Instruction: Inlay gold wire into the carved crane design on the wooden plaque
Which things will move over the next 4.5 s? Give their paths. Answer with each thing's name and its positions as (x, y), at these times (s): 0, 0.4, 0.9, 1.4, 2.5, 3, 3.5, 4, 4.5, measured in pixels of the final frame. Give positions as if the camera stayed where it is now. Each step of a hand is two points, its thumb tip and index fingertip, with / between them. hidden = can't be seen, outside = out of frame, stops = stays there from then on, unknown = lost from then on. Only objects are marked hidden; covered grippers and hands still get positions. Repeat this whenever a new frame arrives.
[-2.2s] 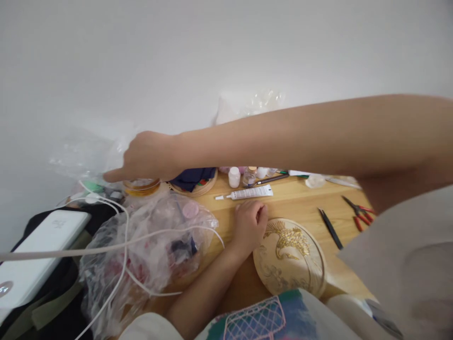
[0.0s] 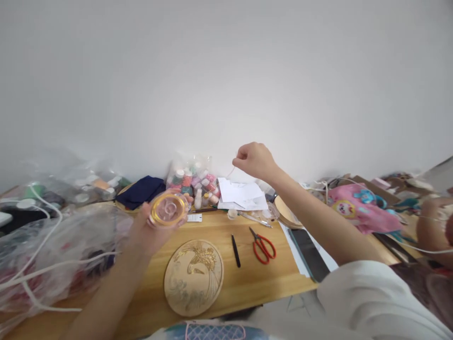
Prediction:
spool of gold wire: (168, 210) (157, 203) (166, 206) (176, 200) (207, 178) (199, 176) (202, 178) (202, 178) (198, 176)
red-handled scissors: (262, 246) (262, 246) (262, 246) (262, 246) (265, 229) (235, 210) (233, 205) (233, 204) (239, 208)
left hand: (149, 195)/(177, 194) (139, 187)/(156, 192) (145, 200)/(172, 197) (152, 191)/(184, 204) (212, 165)/(214, 184) (203, 165)/(209, 183) (207, 166)/(209, 182) (208, 166)/(210, 182) (202, 166)/(208, 180)
right hand: (238, 161)/(240, 166) (250, 202)/(259, 207) (243, 242)/(251, 245) (235, 243)/(237, 251) (256, 226)/(256, 221) (227, 209)/(236, 209) (225, 205)/(244, 210) (224, 205)/(247, 210) (229, 209)/(246, 215)

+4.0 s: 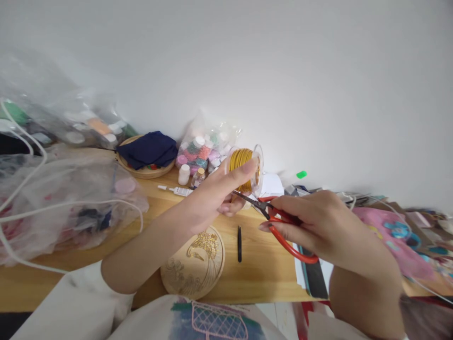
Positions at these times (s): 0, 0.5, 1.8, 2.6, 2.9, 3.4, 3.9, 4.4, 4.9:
spool of gold wire: (246, 170) (240, 165) (234, 158) (260, 186) (260, 187) (264, 192) (267, 195) (263, 196) (257, 189)
red-handled scissors: (276, 220) (281, 226) (278, 254) stops
left hand: (268, 157)/(252, 179) (263, 156)/(248, 173) (260, 184)/(238, 141) (273, 217)/(261, 157) (274, 227)/(263, 161) (271, 229)/(266, 163) (276, 237)/(269, 167) (279, 241)/(268, 167) (271, 219)/(259, 166)
right hand: (265, 220)/(291, 232) (270, 227)/(285, 236) (283, 195)/(273, 171) (284, 161)/(264, 159) (286, 157)/(274, 148) (271, 216)/(275, 173) (284, 196)/(284, 174) (299, 167)/(283, 169) (335, 192)/(306, 184)

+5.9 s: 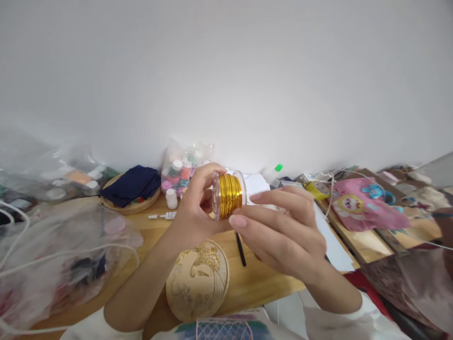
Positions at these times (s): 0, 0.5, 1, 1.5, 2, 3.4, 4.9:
spool of gold wire: (229, 195) (229, 195) (233, 193) (287, 236) (299, 242) (235, 187) (62, 210)
left hand: (242, 212)/(227, 175) (244, 214)/(226, 173) (215, 197)/(205, 161) (217, 189)/(205, 173) (217, 188)/(207, 174) (201, 184)/(199, 174) (79, 234)/(69, 242)
right hand: (246, 217)/(233, 215) (231, 215)/(226, 163) (240, 216)/(230, 164) (293, 211)/(243, 189) (286, 205)/(239, 188) (255, 191)/(230, 184) (78, 218)/(54, 204)

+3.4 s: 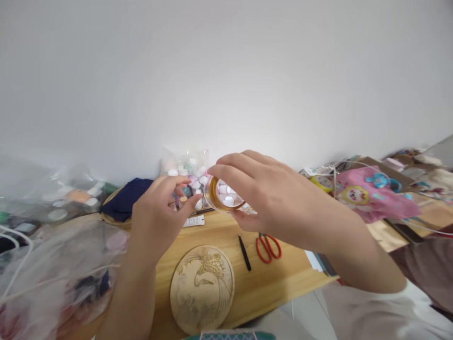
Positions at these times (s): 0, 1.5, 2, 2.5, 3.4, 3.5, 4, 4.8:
spool of gold wire: (225, 192) (63, 231) (67, 223) (78, 217) stops
left hand: (193, 192)/(191, 182) (81, 253)/(72, 261) (74, 254)/(64, 269) (90, 228)/(76, 234) unknown
right hand: (245, 194)/(220, 190) (79, 237)/(56, 226) (68, 228)/(69, 225) (73, 212)/(82, 208) (213, 260)/(212, 262) (219, 249)/(217, 253) (165, 259)/(160, 260) (232, 257)/(228, 261)

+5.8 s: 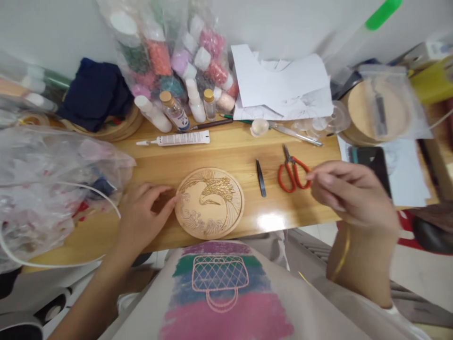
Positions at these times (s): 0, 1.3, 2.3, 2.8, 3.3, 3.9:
round wooden crane plaque: (210, 203) (201, 202) (212, 194) (213, 194) (229, 194) (231, 186)
cut strand of gold wire: (343, 257) (256, 183) (263, 183) (324, 210) (294, 215) (279, 211)
left hand: (175, 194)/(172, 193) (212, 168)/(212, 169) unknown
right hand: (318, 176)/(307, 181) (258, 188)/(257, 186) (264, 189)/(267, 187) (328, 216)/(321, 206) (299, 218)/(292, 213) (283, 213)/(277, 209)

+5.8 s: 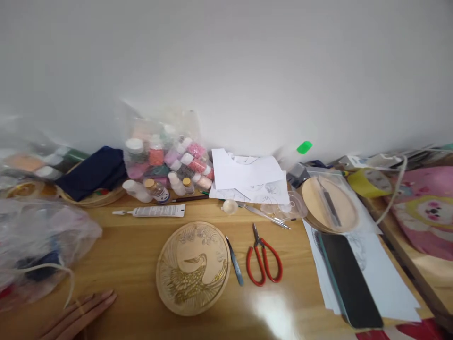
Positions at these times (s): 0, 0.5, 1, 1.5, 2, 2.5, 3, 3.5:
round wooden crane plaque: (193, 268) (193, 268) (193, 268) (193, 268) (193, 268) (193, 268) (195, 259) (203, 258)
cut strand of gold wire: hidden hidden hidden outside (191, 332) (211, 314) (207, 306) (189, 315)

